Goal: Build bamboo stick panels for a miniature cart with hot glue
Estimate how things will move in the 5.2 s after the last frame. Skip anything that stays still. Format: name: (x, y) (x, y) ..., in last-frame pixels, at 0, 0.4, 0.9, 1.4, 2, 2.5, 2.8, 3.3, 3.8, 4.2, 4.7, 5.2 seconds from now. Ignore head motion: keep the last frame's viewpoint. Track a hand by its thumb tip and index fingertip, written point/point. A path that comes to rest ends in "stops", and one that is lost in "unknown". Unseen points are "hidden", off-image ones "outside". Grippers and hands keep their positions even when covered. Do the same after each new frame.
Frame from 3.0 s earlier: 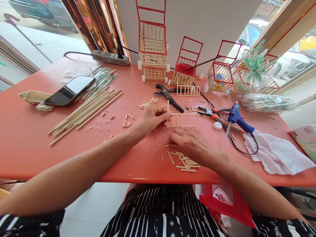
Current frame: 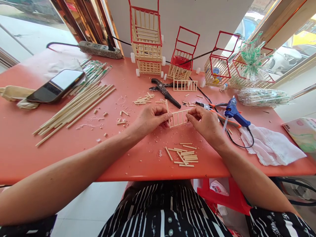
ladder-like bamboo panel: (181, 118) (181, 118) (179, 111) (180, 111) (182, 116) (182, 118) (182, 118) (181, 118) stops
short bamboo stick: (187, 117) (186, 117) (176, 135) (171, 143) stops
short bamboo stick: (186, 144) (186, 144) (186, 144) (185, 142) (189, 115) (189, 117) (188, 117) (188, 117) (187, 117) (190, 114) (188, 115) (179, 119)
left hand: (177, 114)/(169, 121) (176, 114)/(169, 120) (171, 108)/(165, 115) (173, 108)/(166, 115) (176, 113)/(169, 119) (177, 114)/(169, 120) (176, 114)/(169, 121) (176, 114)/(170, 121) (176, 115)/(170, 121) (172, 113)/(165, 115) (171, 113)/(167, 107) (182, 123)/(178, 120)
right hand: (188, 115)/(188, 118) (187, 115)/(188, 117) (178, 131)/(178, 131) (189, 139)/(190, 143) (191, 115)/(190, 116) (189, 116)/(190, 119) (189, 116)/(189, 120) (188, 116)/(189, 120) (188, 116)/(189, 119) (190, 113)/(191, 116) (185, 114)/(188, 117) (177, 119)/(177, 123)

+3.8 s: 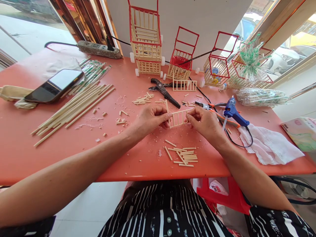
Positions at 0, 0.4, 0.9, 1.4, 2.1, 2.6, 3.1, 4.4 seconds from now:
blue hot glue gun: (233, 111) (233, 111) (233, 111) (233, 111) (233, 111) (233, 109) (258, 77) (203, 100)
short bamboo stick: (187, 117) (189, 114) (187, 114) (179, 119) (173, 113) (171, 111) (172, 111) (167, 104)
left hand: (176, 114)/(169, 121) (171, 112)/(164, 115) (170, 112)/(167, 107) (182, 122)/(177, 119) (176, 116)/(171, 116) (176, 116)/(172, 115) (178, 114)/(171, 115) (170, 107)/(170, 109)
right hand: (187, 116)/(188, 119) (189, 112)/(190, 115) (184, 113)/(187, 117) (176, 119)/(176, 123) (238, 109)/(236, 109) (232, 118)/(233, 113) (243, 85)/(233, 89) (201, 108)/(204, 121)

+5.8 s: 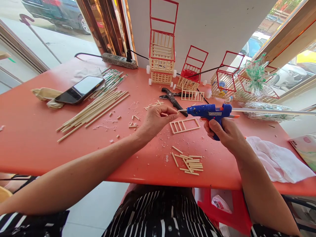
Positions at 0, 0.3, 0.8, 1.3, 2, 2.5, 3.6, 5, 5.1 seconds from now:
blue hot glue gun: (211, 113) (211, 113) (217, 112) (210, 111) (209, 114) (207, 116) stops
short bamboo stick: (178, 113) (178, 113) (177, 113) (177, 112) (172, 108) (173, 109) (172, 108) (175, 112) (175, 113)
left hand: (179, 115)/(178, 116) (180, 116)/(178, 115) (182, 116)/(177, 116) (182, 117)/(177, 115) (175, 108)/(171, 108) (175, 107)/(170, 107) (171, 107)/(170, 108) (176, 111)/(174, 113) (179, 112)/(174, 114)
right hand: (208, 119)/(208, 130) (208, 118)/(208, 130) (213, 119)/(206, 129) (207, 116)/(204, 127) (204, 120)/(203, 130) (201, 123)/(204, 132) (201, 124)/(216, 134) (201, 124)/(204, 125) (205, 123)/(204, 114)

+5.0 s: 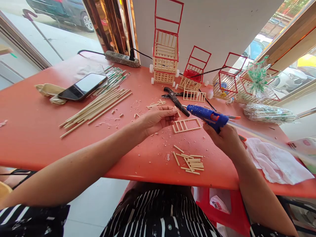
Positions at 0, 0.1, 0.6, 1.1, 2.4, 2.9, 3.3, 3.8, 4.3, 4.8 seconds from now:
blue hot glue gun: (209, 117) (208, 115) (238, 121) (236, 126) stops
short bamboo stick: (177, 112) (178, 113) (179, 116) (183, 120) (192, 133) (191, 133) (199, 126) (200, 122) (204, 120) (204, 119)
left hand: (179, 111)/(176, 112) (181, 111)/(176, 113) (185, 114)/(177, 117) (190, 122)/(181, 123) (198, 136)/(189, 133) (196, 136)/(188, 131) (174, 121)/(181, 118) (179, 119)/(179, 121) (182, 122)/(181, 124) (181, 118)/(180, 121)
right hand: (203, 124)/(206, 125) (207, 123)/(207, 115) (236, 128)/(240, 125) unknown

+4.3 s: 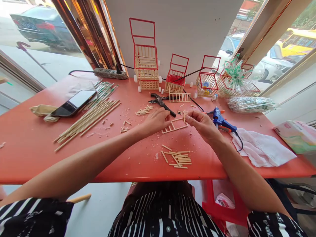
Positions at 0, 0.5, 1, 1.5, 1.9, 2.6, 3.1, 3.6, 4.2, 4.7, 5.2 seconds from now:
short bamboo stick: (184, 117) (185, 116) (183, 117) (183, 119) (186, 116) (180, 122) stops
left hand: (169, 122)/(168, 124) (167, 119)/(167, 121) (171, 117)/(172, 119) (170, 109)/(166, 101) (176, 118)/(174, 119) (173, 120)/(173, 122) (172, 120)/(173, 124) stops
right hand: (182, 116)/(186, 121) (183, 115)/(186, 120) (181, 116)/(185, 121) (181, 117)/(185, 120) (184, 115)/(187, 118) (180, 123)/(181, 124) (180, 123)/(180, 124) stops

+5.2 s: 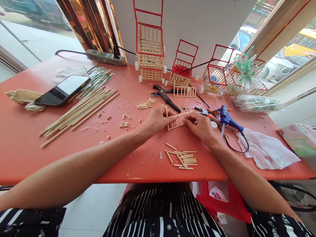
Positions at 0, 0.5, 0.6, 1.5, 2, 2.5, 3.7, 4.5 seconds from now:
ladder-like bamboo panel: (181, 120) (181, 120) (181, 120) (181, 119) (184, 116) (184, 115) (184, 114) (185, 111)
short bamboo stick: (184, 119) (184, 120) (184, 120) (183, 119) (186, 116) (187, 115) (188, 114) (190, 112)
left hand: (178, 118)/(177, 123) (178, 118)/(177, 123) (178, 118)/(177, 123) (178, 117)/(179, 120) (180, 122)/(178, 122) (176, 124)/(178, 125) (179, 122)/(177, 121) (188, 118)/(182, 116)
right hand: (184, 120)/(184, 123) (185, 121)/(185, 123) (185, 120)/(185, 123) (184, 119)/(184, 122) (186, 117)/(187, 121) (187, 116)/(188, 119) (195, 107)/(193, 116) (198, 106)/(191, 115)

